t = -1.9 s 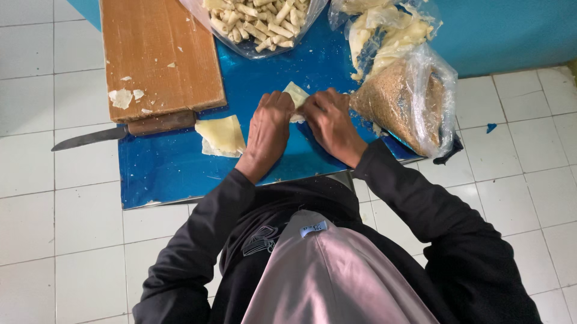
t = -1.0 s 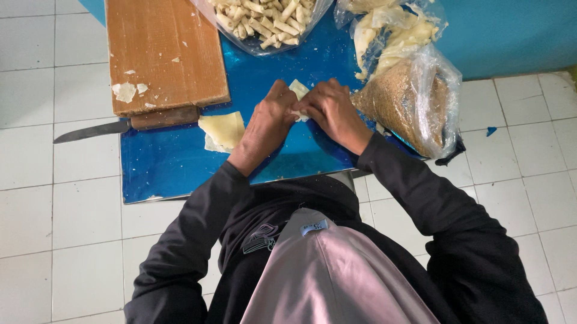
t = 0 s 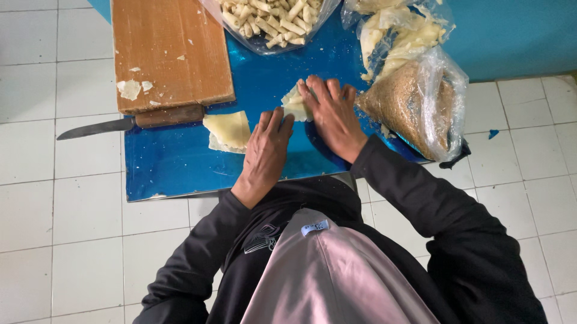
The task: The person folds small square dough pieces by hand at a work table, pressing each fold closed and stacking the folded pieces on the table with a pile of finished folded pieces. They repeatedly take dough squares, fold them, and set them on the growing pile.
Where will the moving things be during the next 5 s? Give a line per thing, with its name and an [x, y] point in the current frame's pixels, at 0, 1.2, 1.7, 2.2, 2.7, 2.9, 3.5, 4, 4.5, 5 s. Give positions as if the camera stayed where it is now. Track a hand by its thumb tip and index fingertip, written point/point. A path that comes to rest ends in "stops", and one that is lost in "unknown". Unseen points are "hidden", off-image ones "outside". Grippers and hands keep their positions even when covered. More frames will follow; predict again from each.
square dough wrapper: [294, 105] [294, 105] [294, 105] [294, 105] [301, 98] [303, 98] [310, 99] [310, 98] [304, 97] [305, 96]
left hand: [289, 133]/[290, 119] [293, 119]/[281, 109] [291, 116]/[288, 106] [286, 112]/[283, 99] [292, 106]/[288, 94] [293, 108]/[292, 97] [297, 111]/[299, 100] [294, 111]/[296, 100] [301, 117]/[299, 107] [298, 97]/[297, 99]
right hand: [318, 107]/[302, 84] [450, 14]/[447, 22] [433, 124]/[433, 124] [435, 111]/[430, 110] [299, 109]/[303, 106] [308, 112]/[303, 107] [346, 123]/[325, 110] [330, 121]/[319, 107] [311, 105]/[315, 102] [307, 108]/[307, 103]

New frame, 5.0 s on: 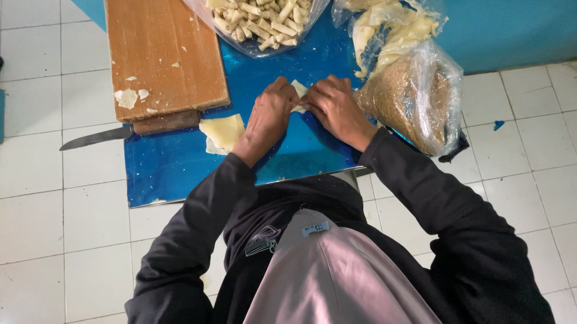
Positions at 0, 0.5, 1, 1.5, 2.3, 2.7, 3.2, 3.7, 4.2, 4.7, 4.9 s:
square dough wrapper: [298, 96] [298, 95] [297, 94] [294, 95] [311, 78] hidden hidden hidden hidden hidden hidden
square dough wrapper: hidden hidden hidden [299, 100] [299, 100] [299, 100] [310, 93] [294, 124] [294, 124] [291, 122] [296, 123]
left hand: [295, 98]/[294, 99] [297, 105]/[292, 99] [296, 103]/[290, 96] [291, 103]/[285, 91] [285, 103]/[280, 96] [286, 101]/[284, 91] [304, 87]/[297, 74] [274, 127]/[269, 112] [276, 124]/[265, 103] [289, 130]/[280, 110] [292, 144]/[285, 116]
right hand: [304, 108]/[304, 103] [302, 106]/[303, 101] [303, 104]/[303, 98] [309, 105]/[300, 93] [316, 79]/[310, 72] unknown

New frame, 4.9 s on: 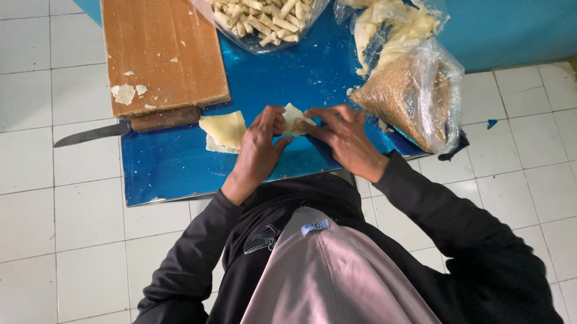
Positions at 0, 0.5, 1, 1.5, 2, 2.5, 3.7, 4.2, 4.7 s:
square dough wrapper: [296, 121] [298, 119] [294, 119] [293, 115] [292, 117] [289, 112] [286, 107] [271, 108] hidden
stack of dough wrappers: [223, 131] [223, 131] [223, 131] [223, 131] [223, 131] [223, 131] [223, 131] [226, 132] [241, 125]
left hand: [291, 142]/[285, 114] [285, 127]/[286, 115] [289, 129]/[288, 123] [286, 116]/[287, 117] [291, 131]/[290, 123] [285, 124]/[284, 121] [282, 109]/[280, 107] [220, 136]/[200, 131] [234, 121]/[225, 119]
right hand: [326, 136]/[302, 126] [339, 141]/[318, 132] [307, 135]/[304, 124] [302, 117]/[306, 117] [296, 127]/[297, 122] [294, 120]/[294, 120] [303, 115]/[291, 105] [284, 113]/[275, 104] outside

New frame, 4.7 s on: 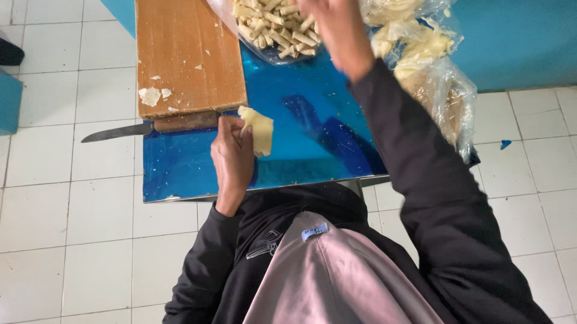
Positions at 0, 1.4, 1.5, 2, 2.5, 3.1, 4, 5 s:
stack of dough wrappers: [256, 131] [284, 121] [286, 119] [291, 125] [285, 126] [264, 130] [296, 136] [298, 141]
left hand: [248, 127]/[240, 125] [272, 129]/[267, 112] [278, 129]/[271, 113] [294, 124]/[287, 118] [271, 126]/[270, 123] [251, 131]/[248, 124] [291, 133]/[291, 129] [295, 141]/[289, 130]
right hand: [294, 4]/[289, 3] [301, 128]/[300, 116] [290, 135]/[293, 119] [307, 124]/[301, 122] [336, 111]/[333, 110] [314, 133]/[311, 125] [306, 127]/[302, 128] [304, 140]/[303, 135]

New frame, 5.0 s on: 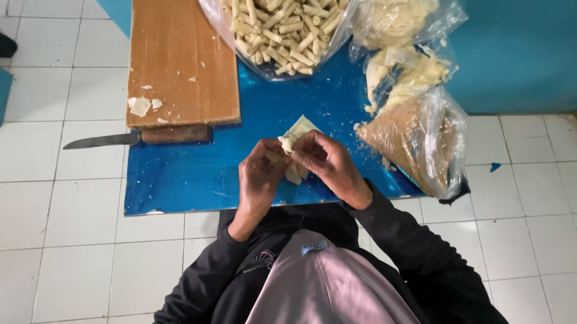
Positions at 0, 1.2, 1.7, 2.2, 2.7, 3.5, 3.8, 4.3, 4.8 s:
stack of dough wrappers: [290, 157] [258, 160] [280, 150] [272, 157] [233, 156] [225, 158] stops
square dough wrapper: hidden [307, 140] [303, 153] [303, 153] [303, 153] hidden hidden hidden hidden
square dough wrapper: hidden hidden hidden [302, 141] [320, 133] [306, 144] stops
left hand: [287, 157]/[283, 145] [248, 156]/[249, 148] [278, 157]/[276, 144] [259, 151]/[260, 144] [232, 149]/[221, 140] [296, 159]/[285, 148] [296, 159]/[282, 149] [295, 159]/[282, 144] [295, 161]/[288, 140]
right hand: [297, 156]/[296, 151] [304, 159]/[299, 149] [281, 156]/[287, 141] [318, 136]/[306, 128] [330, 130]/[325, 120] [311, 167]/[305, 156] [375, 139]/[356, 126] [407, 75]/[388, 65] [417, 75]/[391, 76]

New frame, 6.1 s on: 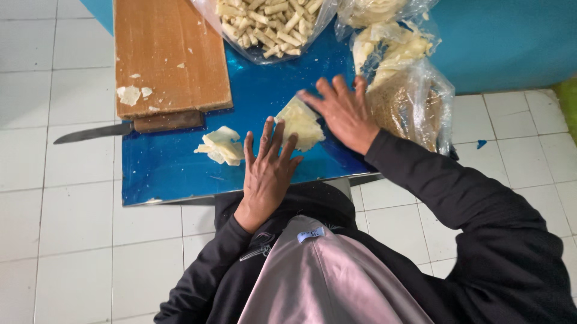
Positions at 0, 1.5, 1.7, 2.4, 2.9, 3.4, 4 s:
left hand: [300, 159]/[294, 136] [299, 156]/[294, 135] [299, 155]/[294, 137] [295, 153]/[292, 135] [295, 154]/[291, 137] [293, 154]/[291, 136] [289, 152]/[287, 136]
right hand: [331, 102]/[303, 91] [331, 100]/[297, 91] [321, 121]/[290, 117] [335, 110]/[307, 94] [370, 71]/[376, 81] [340, 104]/[313, 100] [377, 123]/[359, 121]

